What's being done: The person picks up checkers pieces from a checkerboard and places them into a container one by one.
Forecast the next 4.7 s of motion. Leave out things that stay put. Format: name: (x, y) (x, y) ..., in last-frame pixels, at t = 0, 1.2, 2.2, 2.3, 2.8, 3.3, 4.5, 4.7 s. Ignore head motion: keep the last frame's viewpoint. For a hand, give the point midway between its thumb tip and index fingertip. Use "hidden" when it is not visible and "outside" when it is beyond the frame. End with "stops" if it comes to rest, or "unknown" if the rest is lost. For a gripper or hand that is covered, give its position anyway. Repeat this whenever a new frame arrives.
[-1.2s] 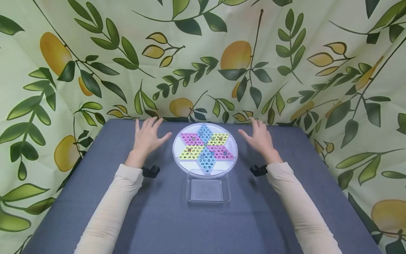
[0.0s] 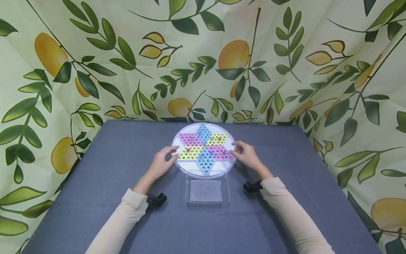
blue glass marble: (225, 153) (225, 153) (224, 153) (224, 153) (225, 157) (221, 172) (221, 202) (221, 202)
left hand: (179, 152) (195, 180) stops
right hand: (234, 149) (226, 154) (227, 154) (227, 154) (227, 159) (223, 175) (222, 185) (222, 185)

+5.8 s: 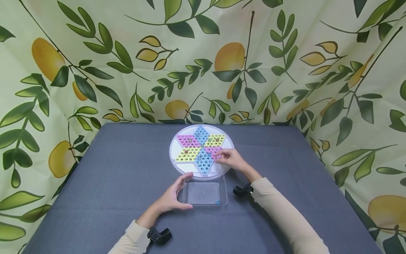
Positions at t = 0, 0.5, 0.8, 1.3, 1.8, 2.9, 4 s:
blue glass marble: (209, 152) (209, 152) (209, 152) (209, 153) (209, 153) (215, 163) (212, 186)
right hand: (218, 160) (215, 156) (214, 157) (212, 156) (212, 156) (220, 162) (218, 185)

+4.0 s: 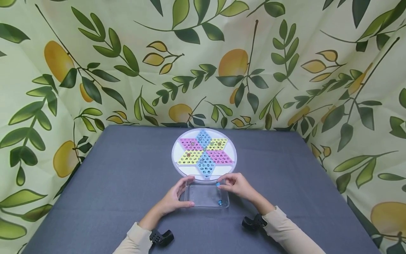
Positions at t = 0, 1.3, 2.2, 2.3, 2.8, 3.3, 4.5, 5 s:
blue glass marble: (218, 184) (219, 206) stops
right hand: (220, 188) (222, 178) (225, 158) (225, 157) (225, 153) (223, 146) stops

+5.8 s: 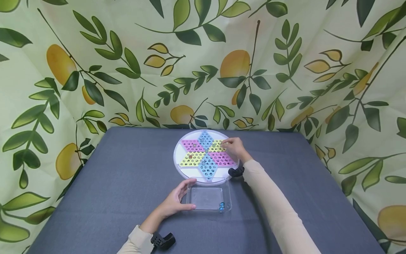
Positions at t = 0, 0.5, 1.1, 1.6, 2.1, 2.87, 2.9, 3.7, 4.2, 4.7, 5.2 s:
red glass marble: (221, 144) (220, 146) (219, 151) (218, 158) (220, 164) (218, 176) (218, 176) (217, 184) (218, 207) stops
right hand: (224, 145) (222, 148) (221, 153) (221, 160) (221, 165) (220, 179) (220, 179) (220, 186) (221, 184) (223, 175) (224, 164)

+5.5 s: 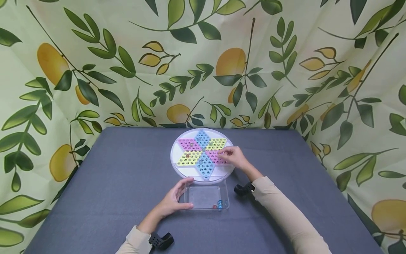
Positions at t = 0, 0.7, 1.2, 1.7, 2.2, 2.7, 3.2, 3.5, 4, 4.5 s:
right hand: (221, 156) (218, 147) (216, 144) (213, 144) (212, 145) (213, 145) (214, 144) (216, 143) (215, 143) (215, 148)

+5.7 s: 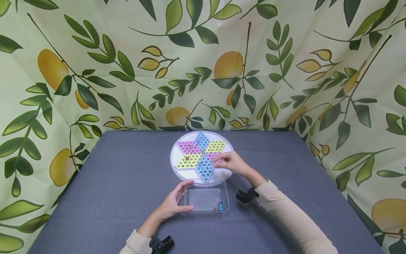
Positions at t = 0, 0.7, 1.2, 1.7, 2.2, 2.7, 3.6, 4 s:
green glass marble: (213, 162) (214, 174) (213, 181) (210, 206) stops
right hand: (216, 166) (218, 178) (216, 183) (216, 182) (217, 173) (215, 166) (212, 152) (210, 153)

